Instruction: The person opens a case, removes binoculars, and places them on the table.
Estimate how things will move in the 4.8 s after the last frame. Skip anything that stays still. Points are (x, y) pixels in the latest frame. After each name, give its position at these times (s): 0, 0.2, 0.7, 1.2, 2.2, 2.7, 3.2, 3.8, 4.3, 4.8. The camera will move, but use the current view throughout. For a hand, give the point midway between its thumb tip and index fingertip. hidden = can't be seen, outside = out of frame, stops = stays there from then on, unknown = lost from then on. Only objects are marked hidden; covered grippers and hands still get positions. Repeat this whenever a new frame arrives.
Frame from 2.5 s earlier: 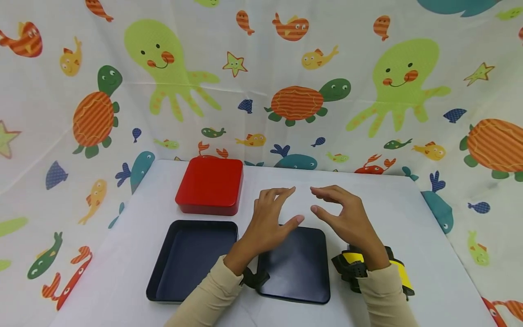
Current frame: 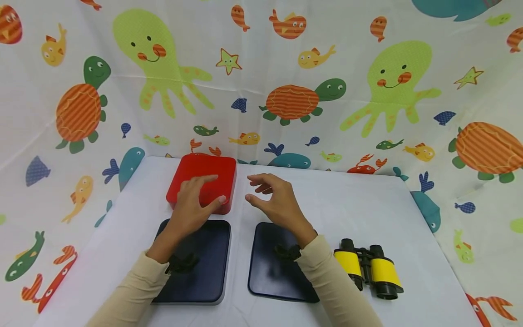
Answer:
left hand: (214, 189) (210, 190) (197, 186) (187, 181) (179, 177) stops
right hand: (242, 187) (241, 188) (235, 188) (228, 183) (221, 181) (220, 181) (221, 182) (220, 183) (220, 183) (224, 182)

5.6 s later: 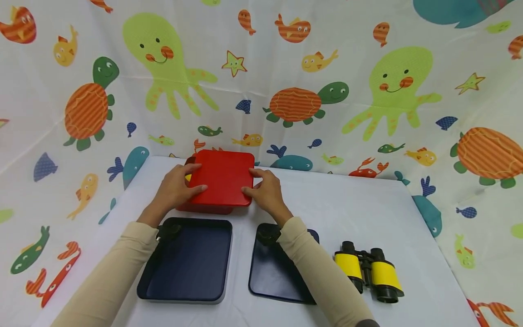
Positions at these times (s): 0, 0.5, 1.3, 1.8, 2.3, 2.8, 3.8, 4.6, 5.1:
red square lid: (221, 177) (231, 177) (248, 179) (259, 182) (268, 184) (275, 186) (278, 187) stops
left hand: (196, 176) (206, 175) (225, 176) (237, 180) (246, 183) (253, 184) (257, 186) (257, 189) (257, 191)
right hand: (241, 178) (250, 178) (267, 181) (278, 185) (287, 187) (294, 188) (296, 190) stops

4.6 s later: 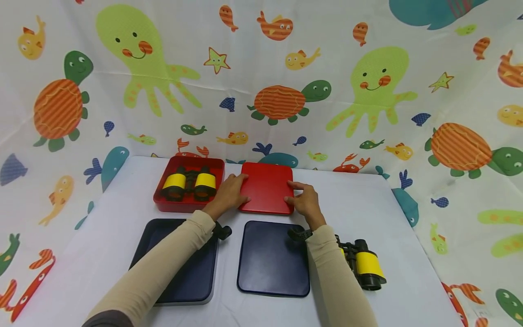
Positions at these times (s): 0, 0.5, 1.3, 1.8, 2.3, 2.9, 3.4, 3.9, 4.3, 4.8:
left hand: (244, 188) (244, 189) (243, 192) (243, 189) (238, 182) (216, 177) (196, 174) (182, 174) (176, 176) (175, 179)
right hand: (282, 190) (282, 191) (283, 192) (283, 189) (270, 179) (247, 172) (230, 174) (215, 177) (209, 177) (203, 178)

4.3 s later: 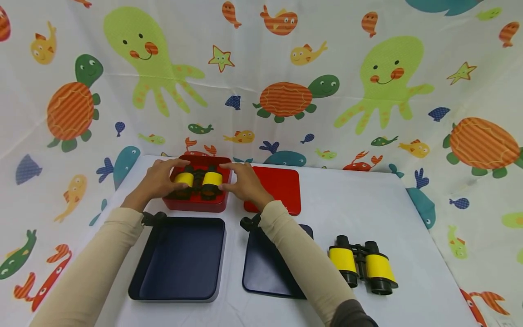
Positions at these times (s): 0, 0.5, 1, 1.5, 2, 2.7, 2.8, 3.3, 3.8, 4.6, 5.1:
yellow and black binoculars: (198, 182) (198, 182) (198, 183) (198, 184) (197, 184) (196, 181) (196, 180) (203, 175) (215, 172) (241, 176) (256, 181)
left hand: (182, 175) (182, 177) (182, 180) (177, 183) (173, 185) (172, 181) (172, 179) (178, 174) (190, 172) (216, 176) (232, 181)
right hand: (214, 175) (209, 177) (206, 180) (207, 182) (208, 181) (208, 178) (208, 177) (215, 172) (228, 170) (256, 175) (272, 180)

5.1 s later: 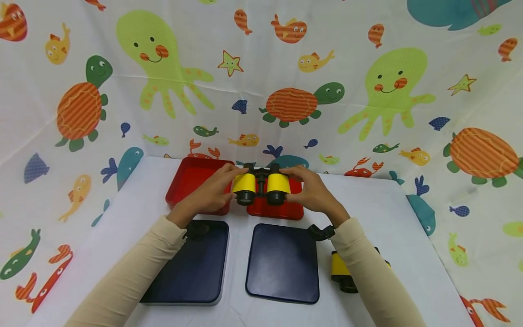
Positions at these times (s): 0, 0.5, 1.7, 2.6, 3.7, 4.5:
yellow and black binoculars: (261, 184) (275, 187) (308, 194) (328, 200) (342, 203) (341, 203)
left hand: (237, 184) (252, 186) (288, 192) (309, 197) (325, 199) (322, 199)
right hand: (277, 184) (292, 188) (328, 196) (345, 202) (357, 207) (355, 205)

